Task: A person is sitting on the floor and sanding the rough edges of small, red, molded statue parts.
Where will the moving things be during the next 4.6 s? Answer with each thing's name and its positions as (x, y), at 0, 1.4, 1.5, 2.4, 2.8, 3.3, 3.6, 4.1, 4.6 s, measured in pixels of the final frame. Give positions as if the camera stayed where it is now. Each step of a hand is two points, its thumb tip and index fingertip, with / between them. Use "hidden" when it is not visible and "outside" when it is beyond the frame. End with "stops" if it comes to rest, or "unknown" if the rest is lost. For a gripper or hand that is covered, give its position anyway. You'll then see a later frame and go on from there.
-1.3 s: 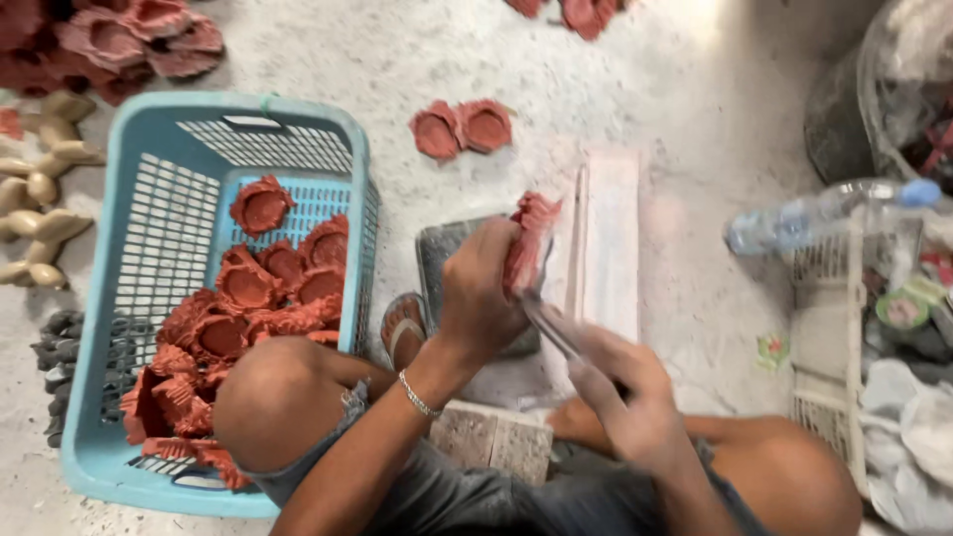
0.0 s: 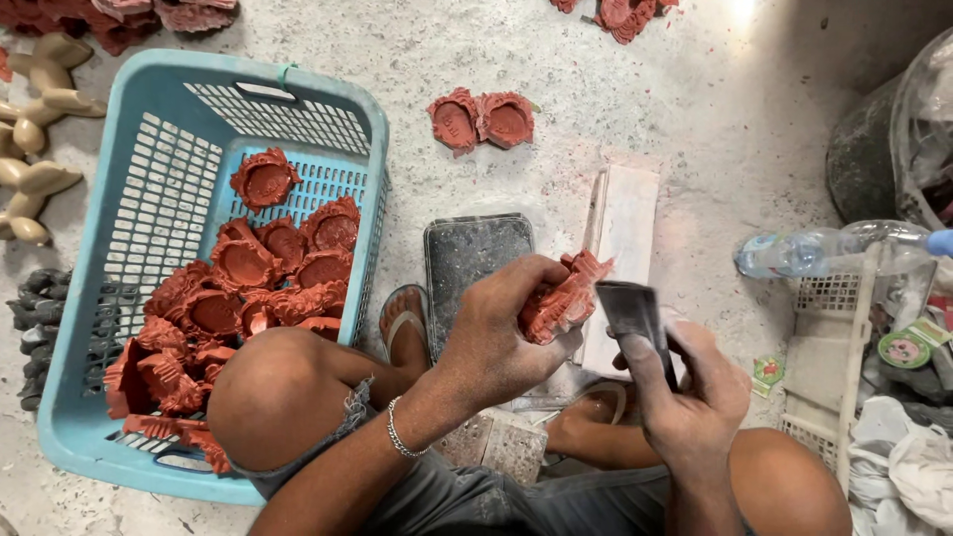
red molded statue base: (564, 298) (525, 274) (524, 281) (556, 293) (561, 324) (585, 319) (588, 279) (528, 257) (526, 268)
folded dark sandpaper: (636, 328) (658, 356) (742, 341) (601, 301) (697, 276) (676, 299) (656, 286) (629, 277) (661, 294)
left hand: (570, 335)/(565, 288) (527, 305)/(517, 262) (526, 313)/(521, 282) (570, 311)/(555, 290) (558, 311)/(557, 294) (543, 279)/(570, 278) (530, 253)/(583, 259) (461, 238)/(541, 207) (461, 240)/(548, 207)
right hand: (634, 342)/(645, 333) (656, 354)/(658, 359) (733, 342)/(731, 326) (593, 333)/(593, 279) (670, 300)/(719, 240) (653, 315)/(663, 279) (645, 287)/(644, 253) (633, 312)/(634, 254) (675, 313)/(658, 294)

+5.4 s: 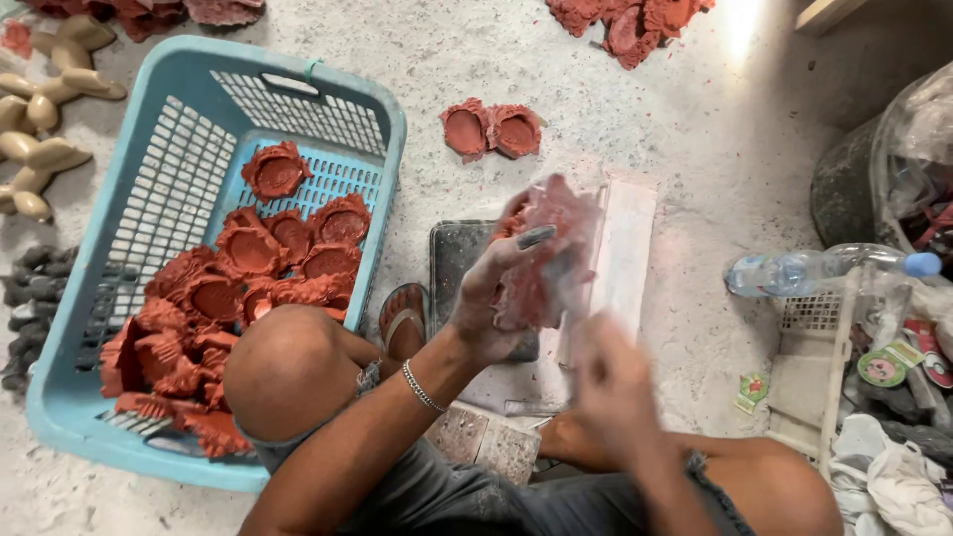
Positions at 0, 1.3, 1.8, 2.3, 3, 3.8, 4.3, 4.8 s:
red molded statue base: (542, 253) (517, 230) (524, 237) (560, 248) stops
folded dark sandpaper: (572, 295) (542, 288) (548, 235) (597, 226) (585, 240) (575, 244) (577, 252) (564, 280)
left hand: (524, 250)/(543, 190) (545, 214)/(533, 170) (540, 229)/(534, 192) (587, 255)/(568, 201) (577, 235)/(578, 206) (558, 211)/(562, 197) (570, 220)/(572, 201) (555, 214)/(555, 183)
right hand: (575, 346)/(572, 358) (572, 268)/(560, 231) (566, 270)/(554, 240) (606, 242)/(596, 204) (586, 277)/(575, 246) (554, 264)/(545, 244) (585, 270)/(575, 245) (557, 318)/(548, 297)

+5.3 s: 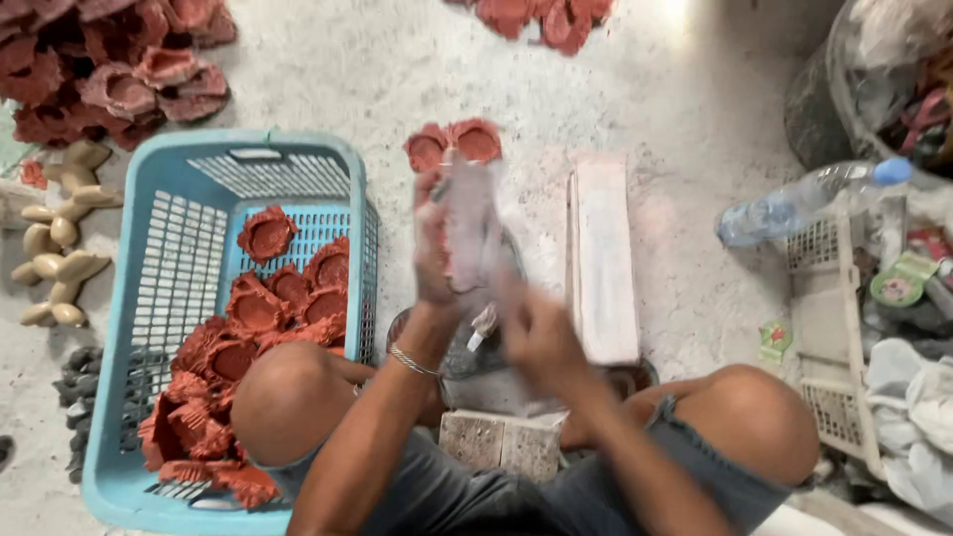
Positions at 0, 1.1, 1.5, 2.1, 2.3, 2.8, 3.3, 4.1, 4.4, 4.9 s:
red molded statue base: (466, 226) (491, 243) (456, 214) (470, 230) (477, 234) (493, 249) (501, 250) (475, 223) (429, 221) (440, 228)
folded dark sandpaper: (500, 271) (519, 217) (493, 274) (490, 214) (499, 234) (510, 256) (521, 235) (501, 259) (463, 291) (495, 278)
left hand: (469, 211)/(475, 180) (494, 201)/(482, 171) (441, 189)/(451, 159) (470, 198)/(462, 153) (480, 191)/(471, 154) (493, 226)/(501, 199) (495, 211)/(508, 198) (464, 196)/(450, 160) (380, 220)/(391, 177) (420, 241)/(397, 175)
right hand: (502, 298)/(494, 289) (524, 236)/(518, 213) (478, 311)/(474, 280) (491, 254)/(488, 211) (519, 246)/(510, 214) (505, 283)/(506, 247) (526, 265)/(510, 273) (500, 293)/(492, 308) (460, 328)/(461, 352) (501, 288)/(482, 264)

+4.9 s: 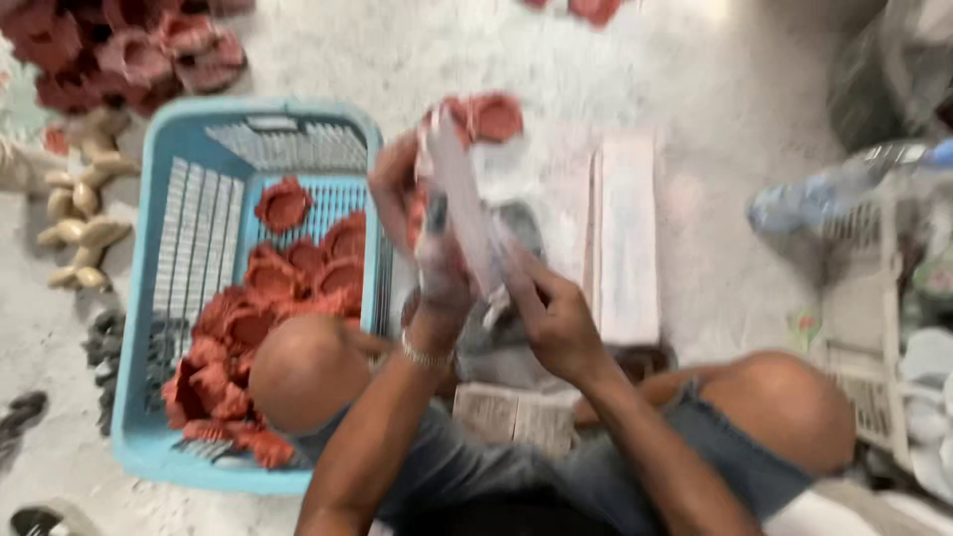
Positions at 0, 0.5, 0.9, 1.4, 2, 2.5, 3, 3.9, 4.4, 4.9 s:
red molded statue base: (454, 201) (456, 196) (500, 226) (513, 229) (516, 225) (510, 220) (501, 221) (501, 224) (492, 211) (483, 209)
folded dark sandpaper: (509, 256) (480, 266) (525, 247) (537, 254) (526, 286) (525, 270) (519, 262) (521, 283) stops
left hand: (433, 215)/(409, 144) (426, 189)/(423, 141) (462, 219)/(481, 152) (507, 180)/(511, 163) (492, 184)/(512, 171) (497, 177)/(516, 159) (487, 171)/(498, 150) (482, 175)/(495, 159) (489, 197)/(508, 174) (469, 175)/(497, 148)
right hand: (516, 267)/(496, 241) (498, 306)/(480, 275) (539, 282)/(530, 261) (537, 284)/(532, 263) (560, 249)/(557, 259) (522, 314)/(515, 316) (516, 312)/(523, 317) (517, 322)/(514, 333) (519, 321)/(510, 313) (507, 325)/(506, 341)

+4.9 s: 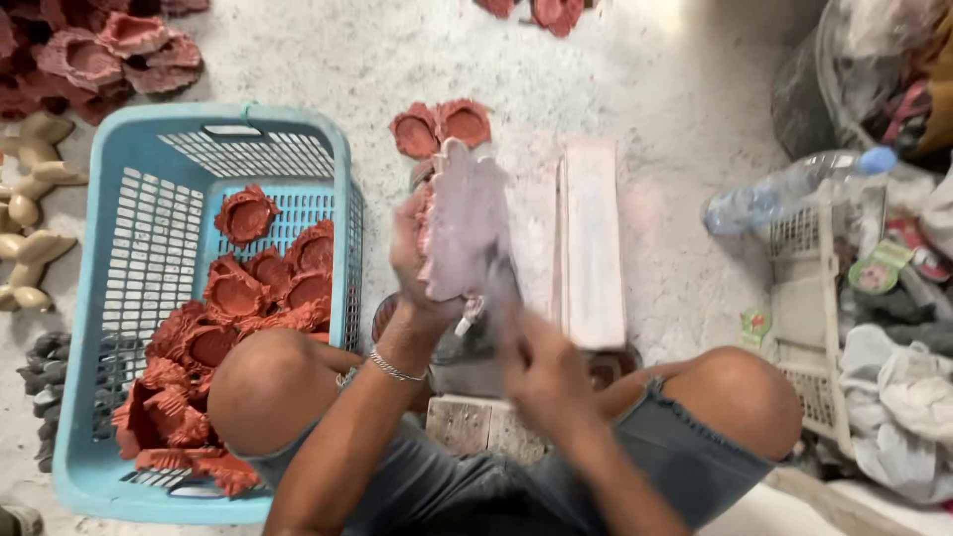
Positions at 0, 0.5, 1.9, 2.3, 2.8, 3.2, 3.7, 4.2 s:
red molded statue base: (463, 220) (468, 225) (508, 269) (512, 284) (542, 235) (472, 201) (411, 203) (414, 197)
folded dark sandpaper: (503, 290) (495, 297) (637, 188) (583, 229) (628, 231) (552, 236) (491, 261) (483, 253)
left hand: (449, 187)/(476, 161) (423, 196)/(467, 171) (470, 189)/(529, 212) (456, 189)/(521, 213) (398, 194)/(511, 166) (386, 204)/(469, 153) (369, 225)/(374, 159) (407, 240)/(363, 210)
right hand: (488, 333)/(486, 349) (495, 333)/(480, 284) (612, 209)/(641, 154) (554, 258)/(594, 193) (598, 227)/(634, 190) (516, 270)/(551, 206) (492, 293)/(486, 307) (505, 300)/(507, 317)

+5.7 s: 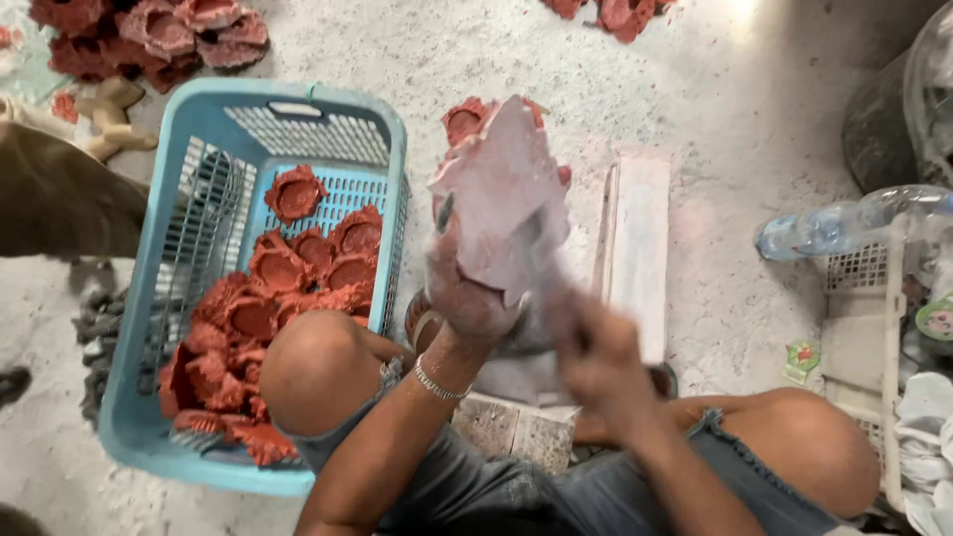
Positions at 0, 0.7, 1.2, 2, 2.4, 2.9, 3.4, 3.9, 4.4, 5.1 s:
red molded statue base: (500, 201) (518, 214) (520, 205) (517, 195) (524, 221) (548, 222) (555, 224) (568, 235) (551, 242) (554, 252)
folded dark sandpaper: (542, 265) (563, 237) (516, 271) (528, 281) (546, 265) (573, 242) (574, 252) (603, 174) (581, 189) (610, 187)
left hand: (431, 208)/(461, 153) (490, 227)/(524, 185) (511, 211)/(539, 173) (517, 234)/(466, 202) (511, 243)/(481, 217) (514, 243)/(526, 245) (509, 241)/(534, 271) (522, 230)/(554, 222) (526, 227)/(564, 241) (496, 231)/(561, 190)
right hand: (552, 318)/(563, 341) (568, 271)/(564, 236) (522, 323)/(529, 347) (534, 315)/(537, 333) (548, 301)/(555, 331) (562, 276)/(570, 317) (567, 278)/(571, 301) (607, 211)/(608, 187) (547, 314)/(532, 285) (610, 213)/(608, 187)

